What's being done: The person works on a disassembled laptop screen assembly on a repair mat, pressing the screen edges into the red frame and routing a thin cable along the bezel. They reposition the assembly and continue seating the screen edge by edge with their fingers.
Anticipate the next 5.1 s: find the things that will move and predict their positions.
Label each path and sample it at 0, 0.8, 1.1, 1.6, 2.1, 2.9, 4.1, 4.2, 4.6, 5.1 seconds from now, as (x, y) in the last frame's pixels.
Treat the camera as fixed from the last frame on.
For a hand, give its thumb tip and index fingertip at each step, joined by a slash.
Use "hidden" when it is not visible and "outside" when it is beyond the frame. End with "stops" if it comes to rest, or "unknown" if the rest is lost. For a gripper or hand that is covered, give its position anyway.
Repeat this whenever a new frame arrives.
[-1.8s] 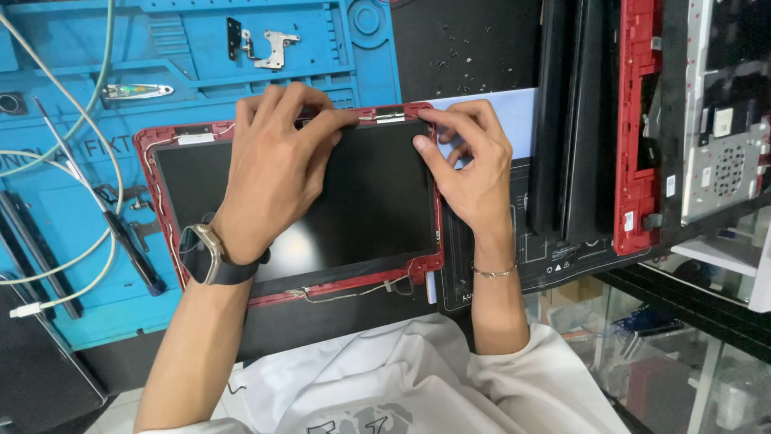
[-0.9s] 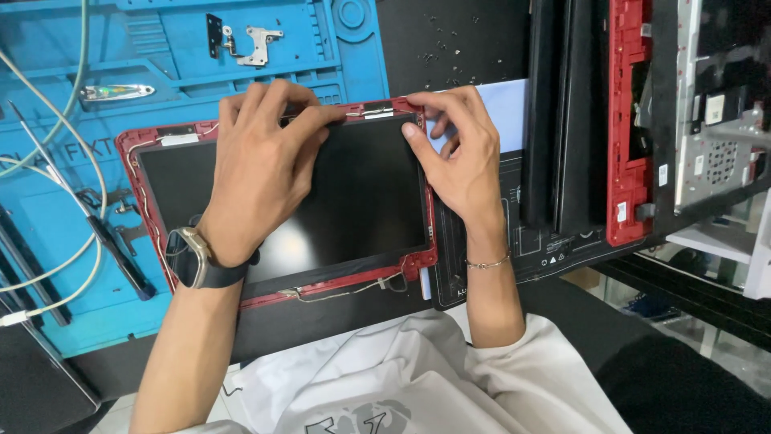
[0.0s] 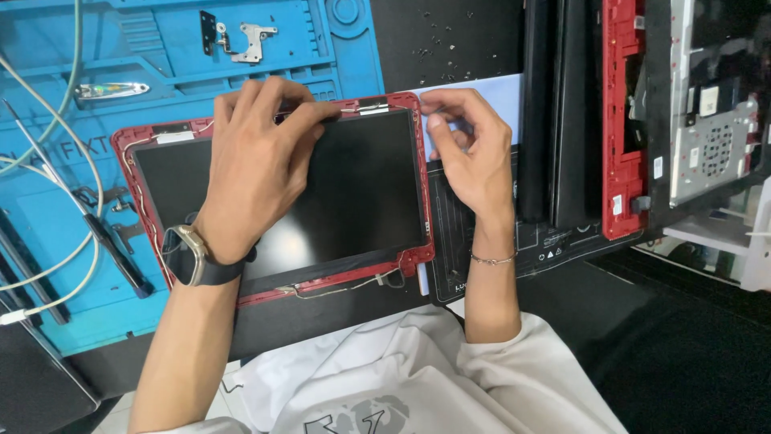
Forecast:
thin gray display cable: (423, 203) (423, 203) (423, 203) (393, 264) (391, 250) (388, 245) (378, 245) (378, 250) (393, 267) (398, 254)
left hand: (314, 131)/(336, 107) (314, 145)/(329, 128) (315, 147)/(329, 131) (311, 150)/(329, 133) (314, 151)/(327, 135) (318, 155)/(329, 129) (343, 174)/(355, 143) (369, 215)/(368, 197) (395, 278)/(395, 273) (406, 269)/(411, 263)
right hand: (432, 118)/(426, 98) (433, 197)/(432, 162) (425, 249)/(440, 249) (400, 285)/(418, 295) (404, 278)/(407, 266) (406, 274)/(408, 267) (393, 277)/(400, 269) (393, 278)/(400, 272) (411, 286)/(415, 285) (430, 263)/(433, 253)

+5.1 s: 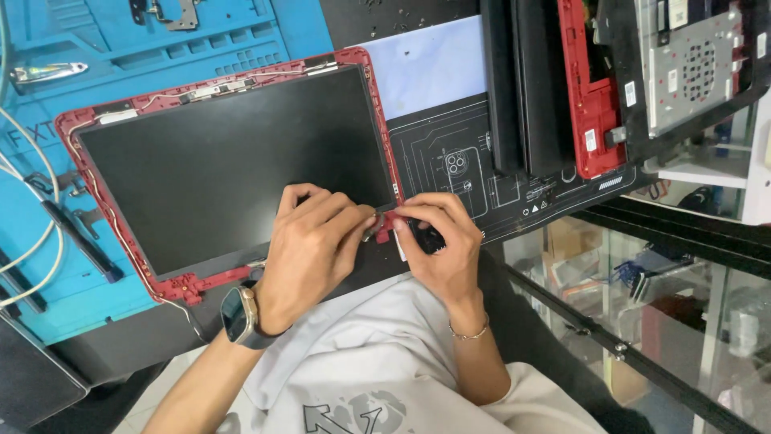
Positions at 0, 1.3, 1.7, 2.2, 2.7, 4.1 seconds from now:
thin gray display cable: (379, 221) (392, 214) (391, 213) (380, 203) (379, 184) (362, 148)
left hand: (366, 223)/(370, 215) (378, 241)/(384, 229) (380, 229)/(381, 226) (368, 223)/(362, 218) (363, 225)/(354, 226) (373, 226)/(365, 225)
right hand: (398, 219)/(399, 208) (395, 217)/(404, 197) (394, 220)/(399, 198) (390, 200)/(394, 188) (397, 178)/(403, 173) (365, 148)/(363, 152)

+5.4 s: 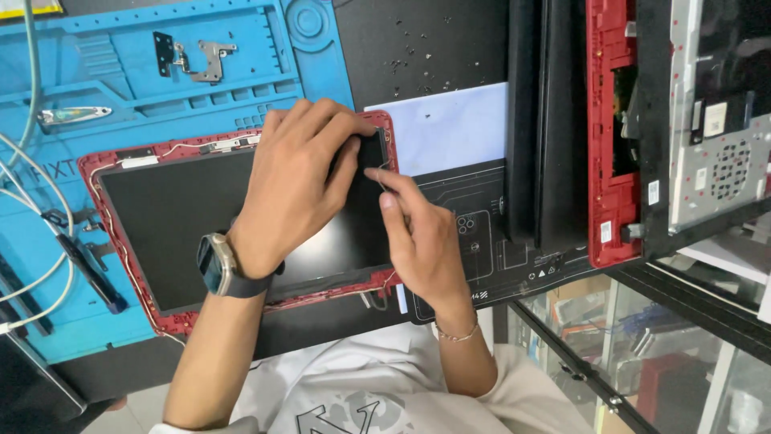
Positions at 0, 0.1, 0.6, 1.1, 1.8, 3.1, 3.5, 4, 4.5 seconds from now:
thin gray display cable: (382, 183) (384, 181) (427, 173) (411, 175) (427, 200) (417, 175) (426, 177) (420, 189) (410, 188)
left hand: (356, 146)/(365, 132) (360, 142)/(370, 130) (367, 148)/(373, 133) (362, 147)/(366, 137) (358, 147)/(358, 131) (372, 160)/(366, 118) (370, 153)/(362, 113) (369, 150)/(364, 104) (366, 153)/(363, 106)
right hand: (386, 194)/(373, 171) (384, 191)/(374, 167) (425, 183)/(414, 165) (417, 123)/(398, 99) (427, 103)/(403, 110) (421, 76)/(403, 93) (404, 90)/(408, 97) (396, 95)/(402, 98) (387, 83)/(395, 87)

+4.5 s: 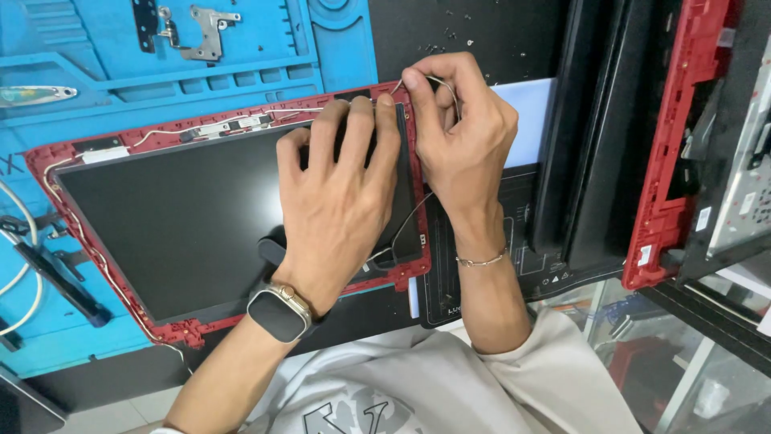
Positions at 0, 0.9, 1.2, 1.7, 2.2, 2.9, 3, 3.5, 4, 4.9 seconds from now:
thin gray display cable: (429, 194) (438, 201) (436, 202) (436, 202) (442, 212) (440, 185) (440, 184) (438, 164) (443, 196) (445, 164)
left hand: (381, 152)/(381, 99) (377, 136)/(389, 92) (373, 140)/(390, 93) (375, 139)/(387, 89) (361, 133)/(386, 88) (350, 134)/(389, 89) (352, 135)/(394, 86) (365, 139)/(390, 93) (360, 135)/(393, 90) (370, 139)/(387, 96)
right hand: (410, 70)/(419, 75) (410, 81)/(422, 88) (411, 80)/(424, 83) (410, 83)/(426, 92) (408, 99)/(420, 104) (421, 123)/(417, 109) (422, 123)/(416, 109) (414, 137)/(411, 120) (430, 131)/(420, 103) (429, 138)/(418, 117)

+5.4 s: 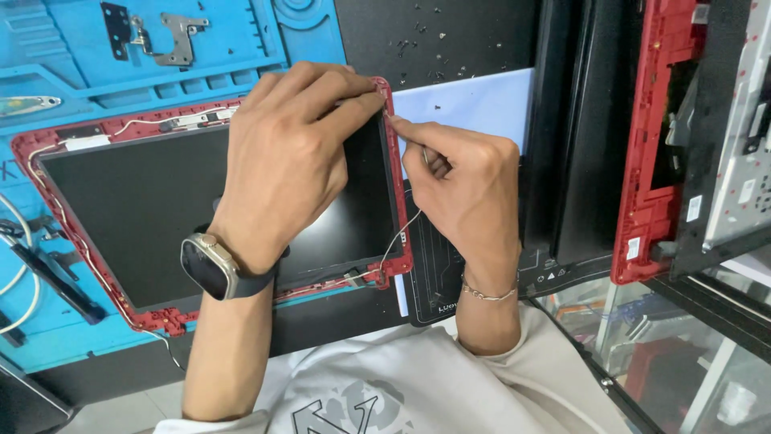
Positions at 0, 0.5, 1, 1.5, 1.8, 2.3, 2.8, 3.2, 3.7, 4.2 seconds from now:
thin gray display cable: (425, 160) (418, 195) (424, 191) (435, 198) (430, 206) (428, 215) (423, 212) (422, 218) (428, 221) (426, 226)
left hand: (334, 135)/(376, 96) (353, 156)/(378, 108) (353, 153)/(386, 100) (355, 146)/(380, 109) (367, 148)/(382, 130) (338, 147)/(385, 101) (339, 156)/(388, 99) (364, 153)/(387, 111) (350, 159)/(380, 127) (349, 161)/(385, 116)
right hand: (414, 135)/(400, 117) (421, 121)/(411, 106) (426, 113)/(417, 97) (427, 132)/(415, 111) (412, 131)/(415, 122) (406, 126)/(413, 120) (411, 120)/(411, 112) (412, 124)/(415, 119) (413, 150)/(410, 139) (416, 159)/(410, 143)

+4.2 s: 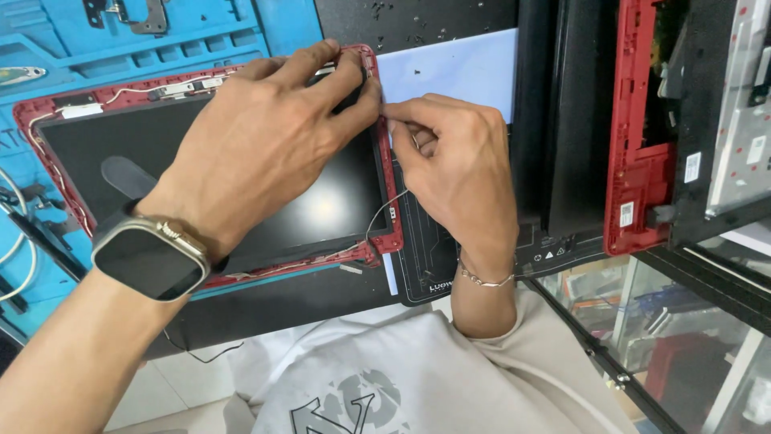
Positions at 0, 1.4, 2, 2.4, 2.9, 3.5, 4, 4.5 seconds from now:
thin gray display cable: (406, 190) (408, 195) (412, 188) (414, 188) (400, 207) (403, 186) stops
left hand: (324, 122)/(359, 74) (320, 117)/(357, 69) (347, 145)/(333, 138) (348, 133)/(351, 111) (315, 127)/(369, 97) (340, 130)/(361, 104) (318, 146)/(372, 101) (324, 161)/(370, 105)
right hand: (394, 120)/(388, 104) (390, 136)/(379, 110) (402, 131)/(399, 118) (398, 135)/(390, 111) (392, 147)/(383, 121) (383, 153)/(378, 128) stops

